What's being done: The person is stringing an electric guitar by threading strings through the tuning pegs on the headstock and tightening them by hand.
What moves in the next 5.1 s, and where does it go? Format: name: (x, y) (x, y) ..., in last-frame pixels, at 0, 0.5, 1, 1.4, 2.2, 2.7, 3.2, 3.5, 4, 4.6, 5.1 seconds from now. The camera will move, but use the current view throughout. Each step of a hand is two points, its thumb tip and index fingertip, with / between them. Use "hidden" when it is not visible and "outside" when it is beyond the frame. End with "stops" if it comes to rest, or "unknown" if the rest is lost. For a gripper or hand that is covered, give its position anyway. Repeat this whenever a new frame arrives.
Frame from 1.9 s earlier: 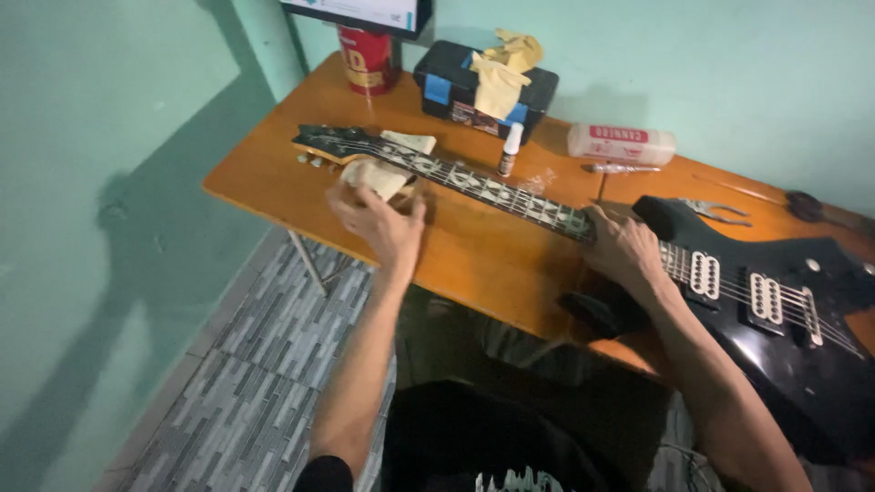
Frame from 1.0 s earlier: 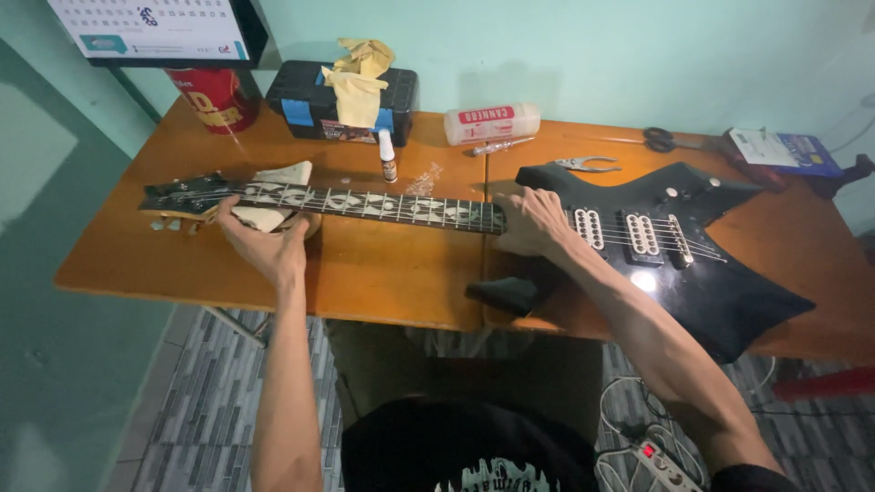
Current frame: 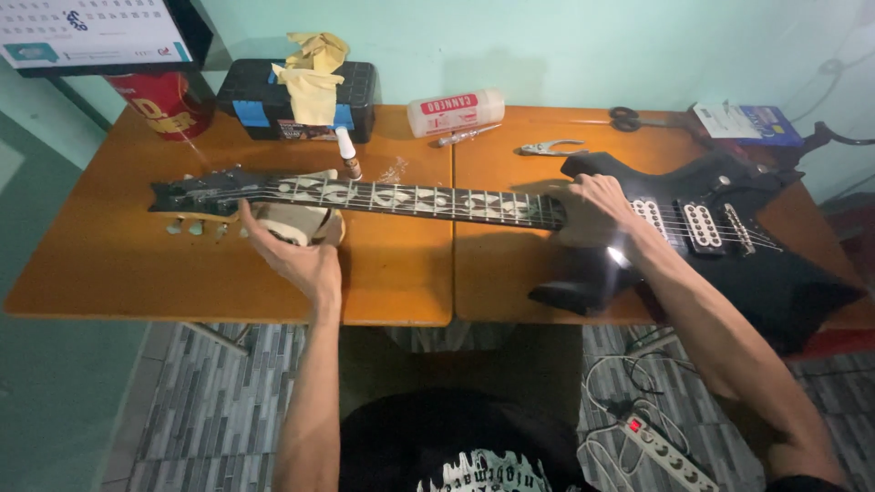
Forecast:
black electric guitar: (602, 219) (590, 203) (583, 203) (592, 217) stops
cream cloth-padded neck rest: (302, 210) (291, 220) (285, 220) (312, 219) stops
left hand: (325, 232)/(237, 193) (326, 231)/(207, 231) (319, 240)/(263, 233) (256, 264)/(248, 270) (258, 242)/(266, 251) (262, 243)/(265, 251) (257, 265)/(263, 249) (262, 269)/(266, 251) (252, 242)/(268, 251) (261, 246)/(269, 259) (253, 265)/(250, 253)
right hand: (566, 209)/(575, 207) (545, 229)/(554, 196) (545, 227)/(544, 192) (526, 242)/(513, 196) (438, 248)/(412, 210) (445, 257)/(416, 213) stops

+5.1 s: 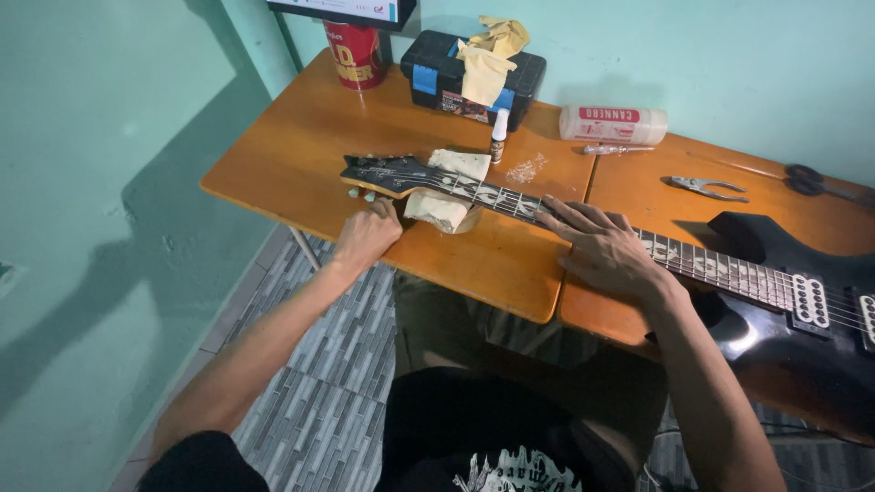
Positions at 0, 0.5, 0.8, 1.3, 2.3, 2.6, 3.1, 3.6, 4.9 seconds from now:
left hand: (380, 218)/(380, 208) (386, 203)/(393, 211) (390, 197)/(400, 208) (390, 211)/(387, 219) (388, 198)/(399, 210) (389, 199)/(400, 208) (381, 228)/(383, 216) (386, 221)/(382, 212) (391, 205)/(393, 218)
right hand: (560, 264)/(539, 215) (558, 266)/(539, 216) (559, 264)/(540, 214) (557, 267)/(539, 215) (558, 264)/(538, 214) (558, 263)/(537, 213) (557, 265)/(537, 215) (559, 265)/(537, 214) (557, 239)/(558, 229)

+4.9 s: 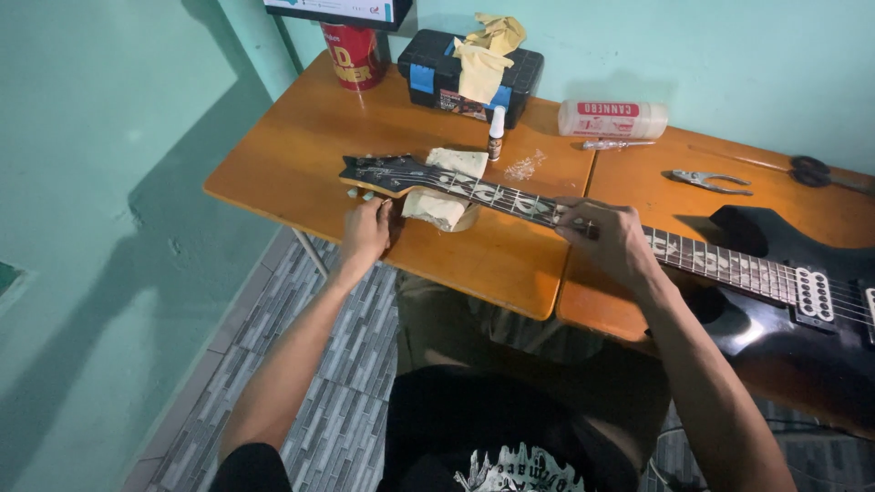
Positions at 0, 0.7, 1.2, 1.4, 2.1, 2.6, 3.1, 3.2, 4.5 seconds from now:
left hand: (392, 205)/(394, 218) (386, 223)/(383, 211) (382, 197)/(395, 210) (384, 198)/(391, 207) (378, 223)/(383, 209) (383, 200)/(386, 215) stops

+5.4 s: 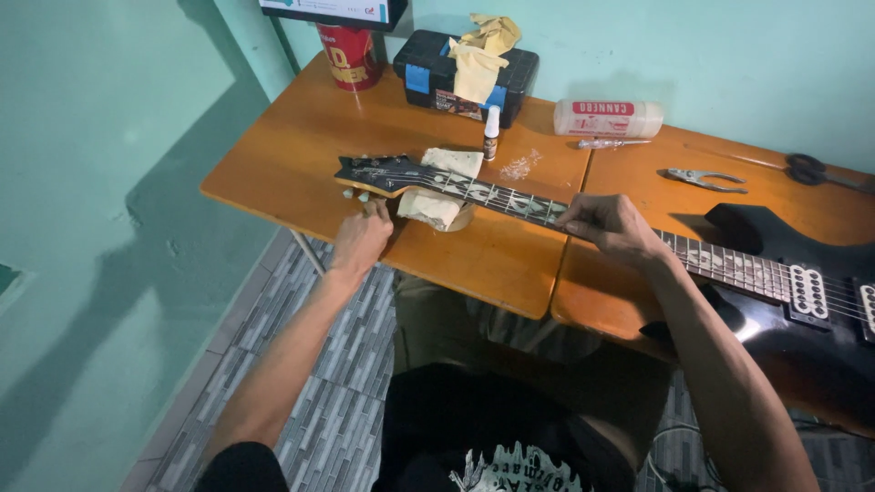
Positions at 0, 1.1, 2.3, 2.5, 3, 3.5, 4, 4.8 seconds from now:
left hand: (376, 226)/(377, 208) (384, 200)/(393, 205) (383, 212)/(383, 208) (382, 198)/(391, 206) (385, 201)/(393, 213) (375, 221)/(374, 203) (381, 197)/(393, 204) (376, 221)/(375, 205)

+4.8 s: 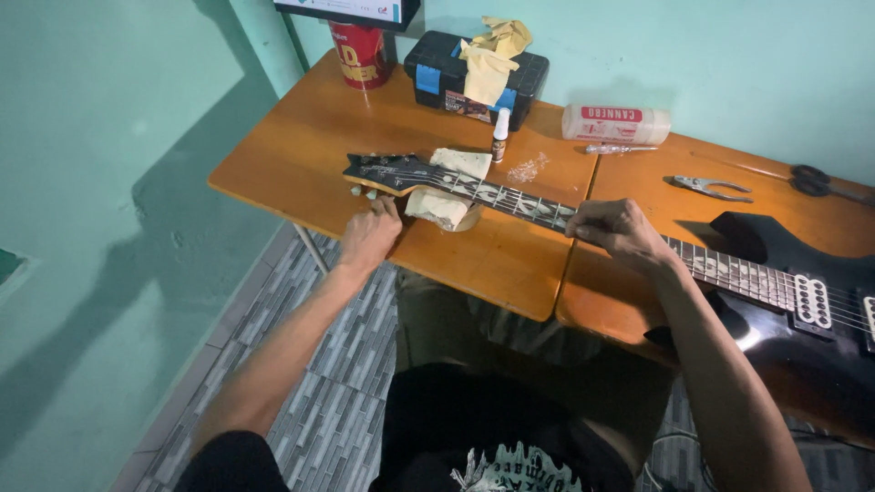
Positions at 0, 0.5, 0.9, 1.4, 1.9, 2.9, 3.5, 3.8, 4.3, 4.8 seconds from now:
left hand: (381, 220)/(382, 204) (391, 198)/(397, 204) (393, 196)/(401, 204) (386, 219)/(384, 203) (391, 198)/(396, 211) (382, 219)/(381, 207) (400, 208)/(393, 212) (389, 195)/(399, 207) (391, 209)/(390, 214) (381, 222)/(382, 205)

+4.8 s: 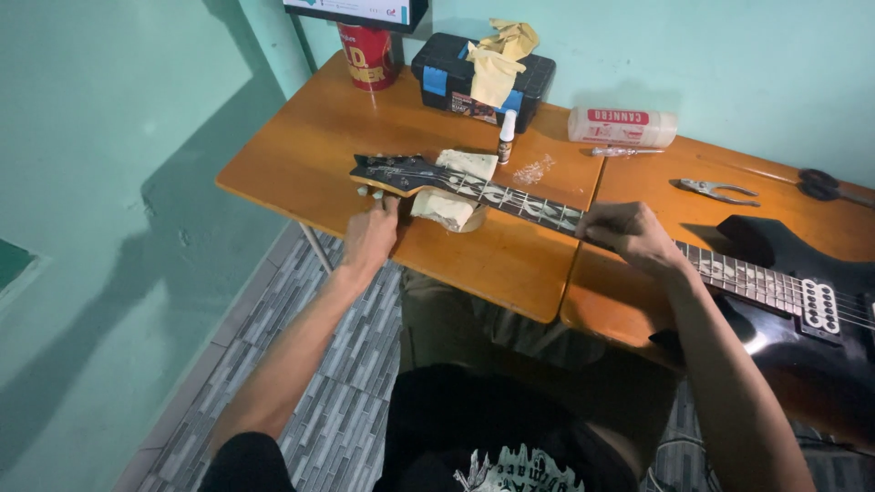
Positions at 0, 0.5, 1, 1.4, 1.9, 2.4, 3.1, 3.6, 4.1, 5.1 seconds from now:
thin metal guitar string: hidden (595, 206) (619, 187) (534, 282) (625, 332) stops
left hand: (387, 223)/(388, 206) (407, 196)/(397, 200) (402, 201)/(398, 201) (394, 199)/(393, 200) (369, 199)/(372, 207) (378, 189)/(378, 198) (384, 194)/(384, 199) (382, 195)/(382, 199) (379, 203)/(377, 202) (383, 195)/(386, 202)
right hand: (580, 231)/(571, 234) (594, 214)/(582, 207) (619, 197)/(608, 189) (532, 280)/(529, 284) (532, 223)/(540, 213) (538, 221)/(550, 211) (542, 218)/(550, 213) (551, 222)/(556, 213) stops

